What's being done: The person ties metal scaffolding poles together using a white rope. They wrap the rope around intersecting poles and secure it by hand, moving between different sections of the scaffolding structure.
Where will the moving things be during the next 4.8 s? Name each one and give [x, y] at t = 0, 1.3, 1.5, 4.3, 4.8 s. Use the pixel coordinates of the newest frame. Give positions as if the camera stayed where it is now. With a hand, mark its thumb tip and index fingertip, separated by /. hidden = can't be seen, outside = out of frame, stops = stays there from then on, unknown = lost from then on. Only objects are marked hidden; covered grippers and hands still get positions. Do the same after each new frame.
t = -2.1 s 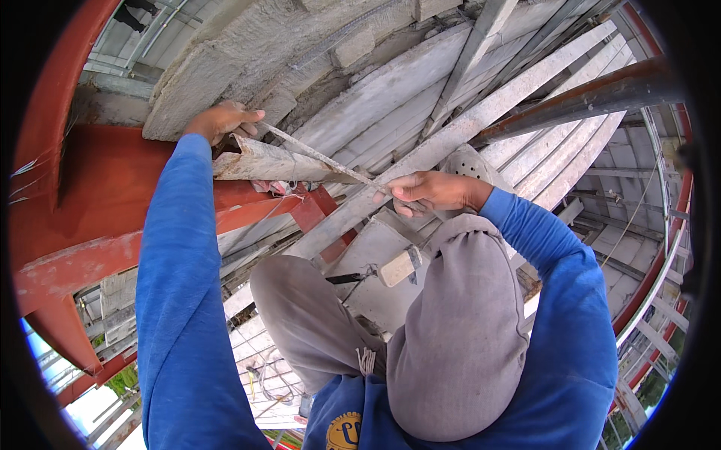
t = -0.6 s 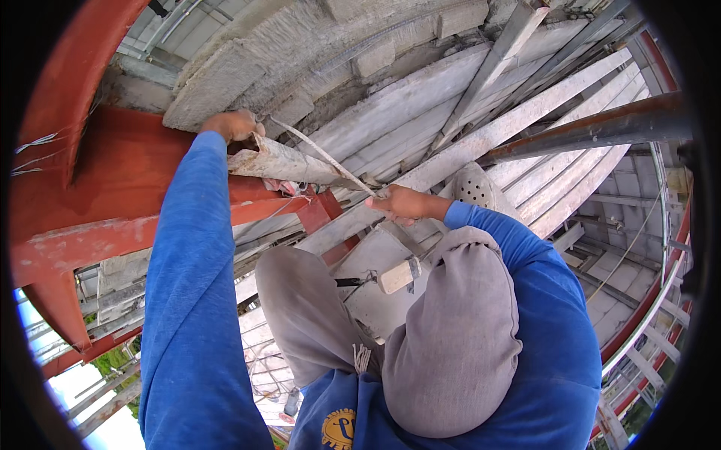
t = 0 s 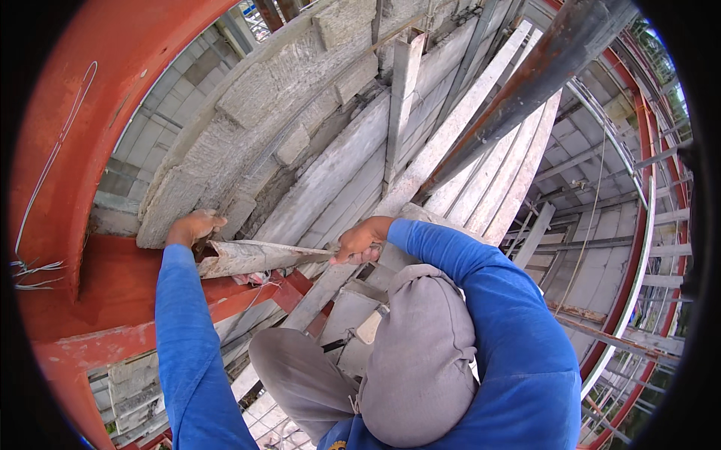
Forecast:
hooked steel rebar rod: [291, 249] [627, 365] [640, 393] hidden hidden
bunch of thin tie wires: hidden [417, 251] [417, 251] [417, 251] [400, 236]
left hand: [222, 224]/[216, 225] [248, 202]/[240, 187] [248, 205]/[241, 190] [396, 219]/[392, 216] [408, 215]/[413, 209]
right hand: [330, 264]/[352, 258] [555, 388]/[541, 386] [575, 397]/[558, 395] unknown

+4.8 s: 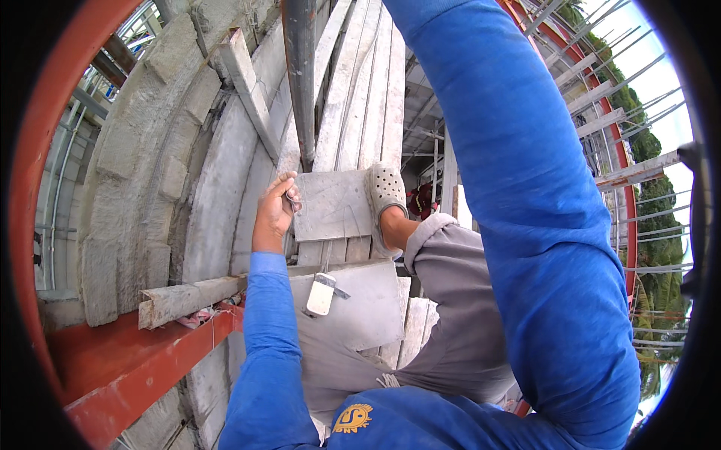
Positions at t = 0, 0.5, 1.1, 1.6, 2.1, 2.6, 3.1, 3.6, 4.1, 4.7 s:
hooked steel rebar rod: hidden [282, 74] [283, 93] [277, 79] [265, 143] [279, 112] [284, 121] [281, 118] [288, 113] [280, 105]
bunch of thin tie wires: [295, 200] [313, 196] [306, 191] [292, 210] [336, 196] [318, 216] [337, 226] [324, 205] [314, 188] [318, 175]
left hand: [293, 180]/[296, 172] [302, 198]/[311, 177] [290, 184]/[288, 172] [300, 194]/[281, 176] [342, 189]/[326, 163] [319, 215]/[313, 215] [338, 226]/[334, 224] [324, 191]/[333, 185] [306, 173]/[317, 170] [322, 171]/[319, 168]

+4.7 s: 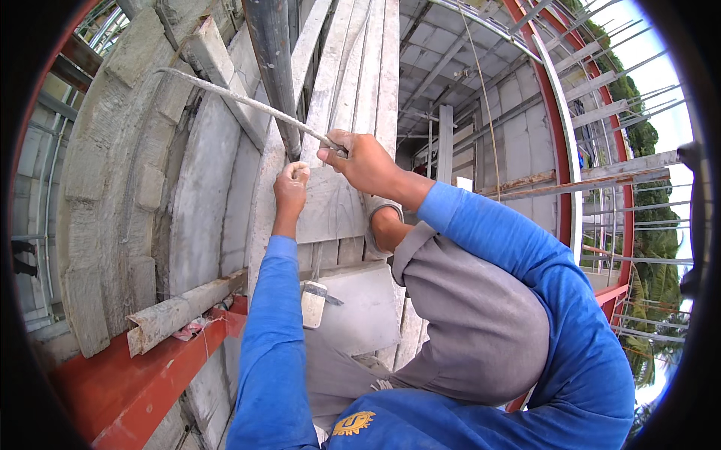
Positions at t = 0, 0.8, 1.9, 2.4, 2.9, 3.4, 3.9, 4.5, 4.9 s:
hooked steel rebar rod: [255, 103] [273, 95] [272, 87] [280, 80] [280, 83] outside hidden hidden hidden
bunch of thin tie wires: [304, 173] [317, 157] [332, 171] [302, 168] [331, 214] [306, 199] [230, 330] [186, 341] [184, 292]
left hand: [309, 169]/[306, 165] [316, 153]/[314, 144] [337, 171]/[331, 164] [310, 167]/[309, 160] [343, 228]/[338, 217] [316, 208]/[309, 209] [241, 333]/[233, 321] [200, 336]/[197, 327] [301, 146]/[305, 122]
right hand: [322, 156]/[331, 155] [336, 149]/[343, 144] [333, 146]/[340, 146] [336, 145]/[345, 149] [336, 147]/[343, 148] [388, 32]/[384, 43] unknown

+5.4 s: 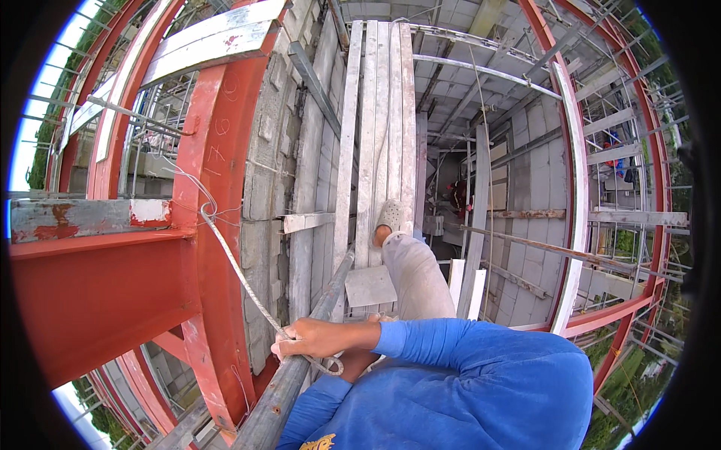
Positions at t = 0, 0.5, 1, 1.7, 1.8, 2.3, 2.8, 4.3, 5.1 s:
hooked steel rebar rod: [244, 282] [349, 180] [295, 182] [310, 186] [287, 182] [280, 175] [292, 181] [314, 168] [400, 104]
bunch of thin tie wires: [337, 336] [361, 310] hidden hidden hidden hidden hidden [311, 298] [293, 306]
left hand: [380, 332]/[380, 320] [362, 308]/[368, 304] [366, 310]/[371, 311] [366, 314]/[369, 315] [366, 314]/[369, 309] [364, 310]/[369, 307] [363, 307]/[368, 303] [309, 293]/[315, 300] [287, 310]/[281, 306]
right hand: [275, 339]/[290, 348] [341, 192]/[342, 202] [295, 196]/[291, 202] [285, 186]/[281, 192] [283, 189]/[280, 194] [286, 183]/[283, 188] [290, 185]/[284, 190] [304, 178]/[300, 180] [398, 122]/[400, 126]

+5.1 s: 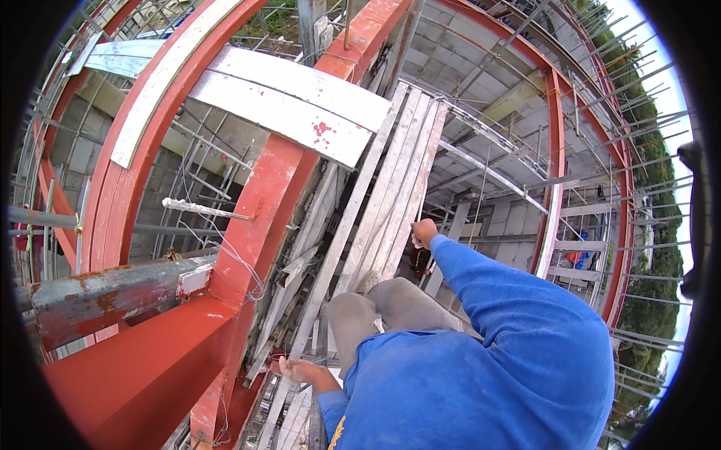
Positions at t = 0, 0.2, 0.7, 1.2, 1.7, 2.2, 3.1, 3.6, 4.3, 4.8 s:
hooked steel rebar rod: [419, 211] [427, 215] [455, 143] [520, 78] [519, 63] [512, 73] [481, 81] [461, 77] [431, 73] [429, 79]
bunch of thin tie wires: [287, 360] [290, 315] [417, 187] [455, 95] [442, 52] [446, 61] [426, 110] [419, 118] [418, 96] [419, 101]
left hand: [282, 362]/[275, 357] [290, 321]/[291, 315] [420, 183]/[420, 185] [459, 91]/[459, 94] [446, 56]/[443, 52] [446, 59]/[445, 60] [430, 109]/[430, 111] [421, 115]/[419, 115] [421, 96]/[417, 96] [421, 104]/[417, 105]
right hand: [411, 226]/[412, 231] [416, 219]/[416, 232] [436, 162]/[425, 171] [484, 91]/[477, 98] [495, 74]/[491, 77] [492, 80]/[488, 85] [465, 95]/[462, 98] [454, 97]/[452, 100] [421, 93]/[420, 95] [421, 97]/[422, 100]

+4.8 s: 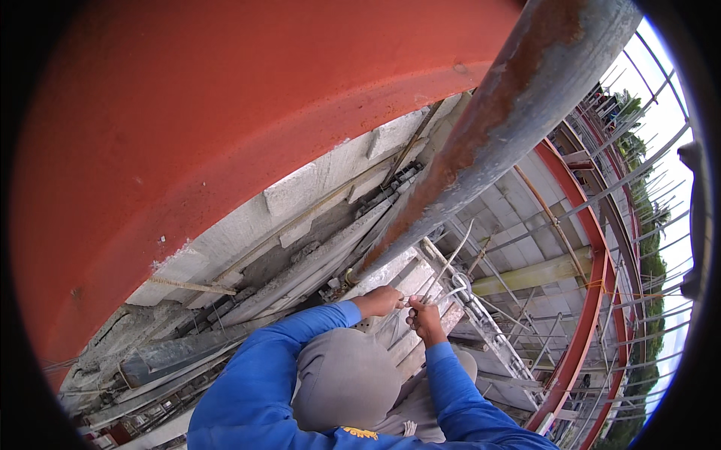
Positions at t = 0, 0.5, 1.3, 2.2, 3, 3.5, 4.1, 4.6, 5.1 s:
hooked steel rebar rod: [446, 265] [460, 270] [449, 277] [435, 274] [407, 217] stops
bunch of thin tie wires: [404, 301] [406, 303] [393, 313] [341, 291] [391, 174] [390, 173] [401, 164] stops
left hand: [404, 308]/[398, 303] [408, 307]/[406, 310] [397, 305]/[399, 312] [346, 298]/[344, 303] [393, 172]/[391, 173] [392, 169]/[389, 171] [400, 159]/[401, 165] [408, 158]/[413, 162] [398, 154]/[403, 157]
right hand: [412, 296]/[410, 303] [416, 293]/[411, 297] [413, 293]/[411, 299] [424, 321]/[427, 330] [406, 247]/[398, 248] [422, 245]/[407, 240] [428, 246]/[420, 247] [426, 251]/[411, 250] [417, 251]/[402, 252]

